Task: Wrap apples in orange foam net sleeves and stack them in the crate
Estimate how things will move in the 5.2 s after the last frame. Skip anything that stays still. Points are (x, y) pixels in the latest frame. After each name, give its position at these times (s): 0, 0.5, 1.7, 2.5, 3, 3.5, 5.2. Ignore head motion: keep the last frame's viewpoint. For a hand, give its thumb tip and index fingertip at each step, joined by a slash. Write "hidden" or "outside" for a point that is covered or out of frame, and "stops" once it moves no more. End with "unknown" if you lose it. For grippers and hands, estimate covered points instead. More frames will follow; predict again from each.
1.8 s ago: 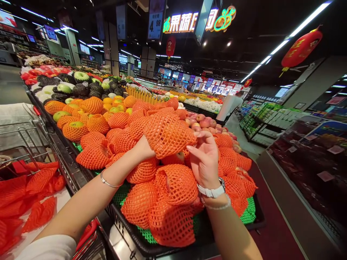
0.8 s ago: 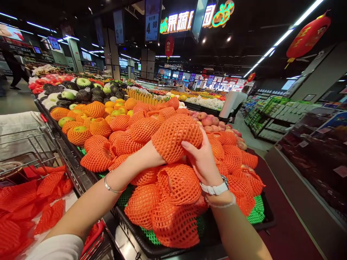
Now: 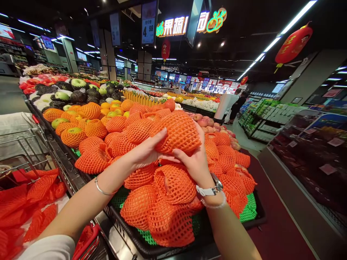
apple wrapped in orange foam net: (177, 134) (180, 142) (172, 152) (171, 148) (173, 137) (172, 140) (146, 128)
left hand: (169, 128)/(181, 132) (168, 125)/(186, 135) (171, 132)/(184, 133) (164, 126)/(173, 122) (176, 140)/(172, 124) (174, 140)/(172, 123) (141, 119)/(137, 122)
right hand: (170, 150)/(190, 120) (182, 147)/(189, 130) (186, 151)/(171, 137) (172, 154)/(169, 132) (174, 159)/(186, 121) (176, 150)/(173, 129) (168, 121)/(172, 125)

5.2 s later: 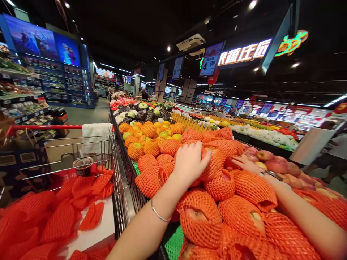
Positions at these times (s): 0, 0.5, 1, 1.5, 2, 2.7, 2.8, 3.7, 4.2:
apple wrapped in orange foam net: (213, 162) (209, 163) (208, 169) (208, 169) (208, 169) (208, 169) (208, 169) hidden hidden
orange foam net sleeve: hidden hidden hidden hidden (147, 200) (296, 216) (294, 210) (324, 216) (263, 206)
left hand: (210, 151)/(201, 150) (203, 144)/(197, 146) (130, 189)/(133, 185) (58, 245)/(56, 240) (124, 187)/(127, 169) (310, 212)/(271, 199) (317, 213)/(272, 197) (294, 186)/(280, 184) (265, 218)/(253, 219)

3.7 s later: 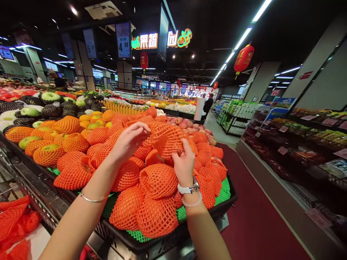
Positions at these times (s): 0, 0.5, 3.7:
orange foam net sleeve: (167, 140) (149, 149) hidden
left hand: (148, 130)/(147, 132) (146, 154)/(142, 158) unknown
right hand: (174, 151)/(172, 142) (156, 161)/(159, 140) (181, 108)/(172, 114)

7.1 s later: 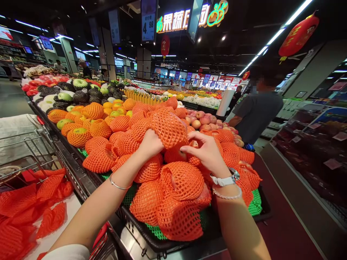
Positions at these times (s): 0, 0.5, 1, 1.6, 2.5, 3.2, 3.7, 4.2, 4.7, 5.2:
orange foam net sleeve: (169, 128) (164, 125) (172, 130) (178, 133) (179, 131) (172, 125) (201, 124) (185, 131) (192, 146) (192, 143)
red apple: (172, 127) (169, 123) (174, 129) (179, 133) (180, 131) (174, 125) (202, 124) (185, 133) (192, 146) (192, 143)
left hand: (177, 133)/(173, 129) (171, 127)/(170, 118) (175, 132)/(174, 125) (186, 143)/(186, 129) (184, 141)/(182, 134) (184, 142)/(177, 136) (179, 161)/(181, 154) (191, 152)/(175, 115) (186, 163)/(191, 127) (197, 171)/(185, 116)
right hand: (176, 146)/(184, 144) (179, 146)/(180, 140) (194, 140)/(192, 142) (197, 132)/(197, 133) (200, 131)/(202, 134) (199, 128)/(191, 120) (212, 123)/(212, 113) (190, 139)/(195, 118) (210, 150)/(201, 118) (215, 132)/(204, 125)

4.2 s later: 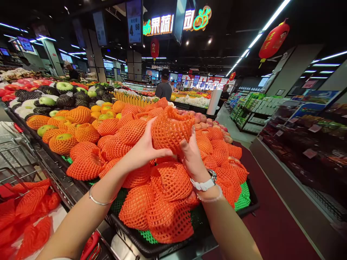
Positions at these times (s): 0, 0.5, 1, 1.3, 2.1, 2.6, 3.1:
orange foam net sleeve: (171, 132) (178, 146) (178, 143) (179, 146) (169, 132) (168, 141) (175, 125)
red apple: (171, 134) (178, 146) (178, 143) (179, 146) (169, 132) (168, 141) (175, 125)
left hand: (176, 153)/(162, 117) (175, 163)/(178, 128) (184, 171)/(170, 117) (183, 174)/(173, 118) (165, 130)/(165, 123) (170, 135)/(170, 128) (156, 126)/(162, 121)
right hand: (175, 140)/(181, 119) (192, 149)/(184, 118) (199, 131)/(188, 124) (204, 147)/(187, 125) (193, 129)/(194, 107) (165, 158)/(166, 125) (170, 131)/(175, 106)

